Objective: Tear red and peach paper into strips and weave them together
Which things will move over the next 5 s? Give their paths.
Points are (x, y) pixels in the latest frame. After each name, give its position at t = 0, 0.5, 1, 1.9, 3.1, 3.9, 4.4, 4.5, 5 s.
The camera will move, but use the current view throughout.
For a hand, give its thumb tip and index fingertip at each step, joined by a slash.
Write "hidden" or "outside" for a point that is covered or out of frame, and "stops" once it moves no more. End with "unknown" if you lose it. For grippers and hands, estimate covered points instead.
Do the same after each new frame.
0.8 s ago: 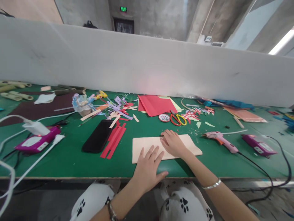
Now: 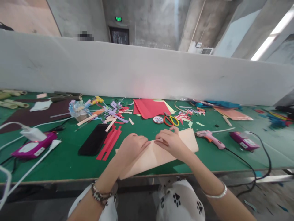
peach paper sheet: (156, 153) (146, 163) (141, 156) (144, 161) (139, 148) (149, 149) (156, 154) (156, 154) (154, 150)
left hand: (149, 141)/(144, 149) (151, 147)/(145, 153) (138, 142)/(133, 151) (152, 138)/(141, 152) (140, 134)/(134, 142) (147, 139)/(143, 141) (149, 143)/(145, 146) (147, 144)/(144, 146) (144, 146)/(147, 141)
right hand: (156, 140)/(158, 142) (158, 144)/(160, 148) (170, 133)/(169, 143) (176, 136)/(171, 147) (177, 127)/(176, 140) (167, 134)/(165, 138) (159, 141)/(159, 146) (160, 142)/(159, 146) (157, 140)/(156, 142)

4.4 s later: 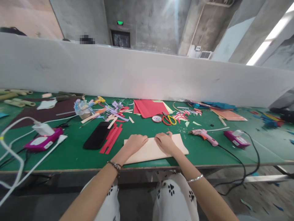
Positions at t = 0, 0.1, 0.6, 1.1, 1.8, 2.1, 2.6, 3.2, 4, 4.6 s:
peach paper sheet: (154, 149) (154, 149) (153, 146) (151, 145) (151, 145) (153, 144) (152, 146) (153, 145) (157, 143) (155, 142)
left hand: (148, 139)/(144, 142) (146, 140)/(143, 142) (143, 142)/(145, 138) (142, 151)/(145, 143) (126, 157)/(131, 144) (126, 157)/(130, 144) (126, 156)/(130, 143) (126, 156)/(130, 143) (142, 146)/(140, 147) (156, 132)/(150, 135)
right hand: (157, 137)/(157, 142) (158, 138)/(157, 142) (155, 137)/(155, 139) (155, 136)/(155, 139) (152, 136)/(152, 137) (134, 162)/(127, 159) (155, 158)/(150, 156) (185, 152)/(181, 149) (162, 153)/(161, 149) (159, 133)/(158, 135)

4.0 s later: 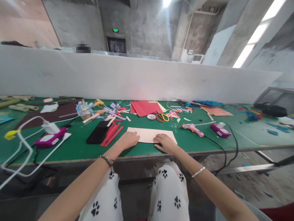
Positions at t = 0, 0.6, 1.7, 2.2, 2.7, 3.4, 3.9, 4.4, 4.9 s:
peach paper sheet: (151, 136) (147, 133) (136, 136) (136, 141) (145, 138) (141, 143) (136, 144) (134, 139) (137, 141)
left hand: (137, 139)/(137, 140) (148, 124)/(144, 127) (128, 122)/(128, 125) (139, 127)/(136, 129) (115, 126)/(112, 130) (143, 132)/(139, 137) (135, 132)/(135, 138) (131, 126)/(130, 131) (136, 130)/(134, 133)
right hand: (155, 143)/(154, 141) (151, 125)/(150, 128) (148, 126)/(147, 128) (142, 127)/(146, 131) (156, 126)/(159, 130) (151, 130)/(150, 132) (157, 130)/(157, 133) (149, 127)/(149, 127) (147, 129)/(150, 133)

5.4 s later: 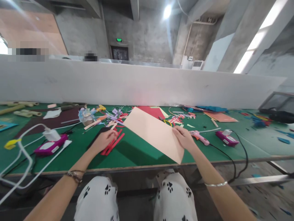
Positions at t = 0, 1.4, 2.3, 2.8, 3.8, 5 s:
peach paper sheet: (154, 133) (150, 148) (148, 155) (147, 147) (147, 142) (147, 144)
left hand: (116, 135)/(118, 137) (143, 150)/(141, 153) (134, 159)/(140, 153) (133, 140)/(130, 144) (142, 155)/(142, 158) (140, 148)/(139, 149)
right hand: (172, 130)/(173, 135) (154, 151)/(154, 151) (154, 149)/(157, 153) (152, 172)/(146, 153) (157, 154)/(152, 154) (155, 146)/(156, 146)

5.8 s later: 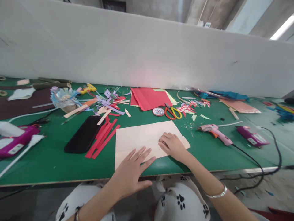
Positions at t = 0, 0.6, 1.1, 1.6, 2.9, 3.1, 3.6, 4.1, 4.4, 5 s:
peach paper sheet: (148, 142) (149, 143) (149, 143) (149, 141) (143, 146) stops
right hand: (160, 142)/(162, 145) (160, 142)/(161, 145) (160, 142)/(161, 145) (167, 143)/(168, 145) (176, 147)/(177, 150) (180, 148)/(182, 152) (181, 145)/(183, 152) stops

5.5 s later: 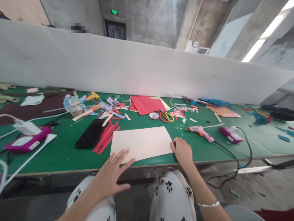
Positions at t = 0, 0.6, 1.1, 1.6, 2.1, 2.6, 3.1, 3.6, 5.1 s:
left hand: (130, 186)/(136, 159) (130, 183)/(136, 157) (120, 179)/(123, 159) (137, 153)/(138, 151) (133, 141)/(135, 139) (139, 157)/(141, 143) (138, 163)/(139, 143) (138, 164)/(133, 145) (137, 145)/(139, 141)
right hand: (173, 142)/(174, 144) (137, 162)/(140, 145) (161, 158)/(162, 143) (154, 155)/(150, 151) (151, 141)/(153, 141) (150, 138)/(151, 139) (151, 137)/(151, 139) (139, 144)/(136, 137) (155, 143)/(150, 138)

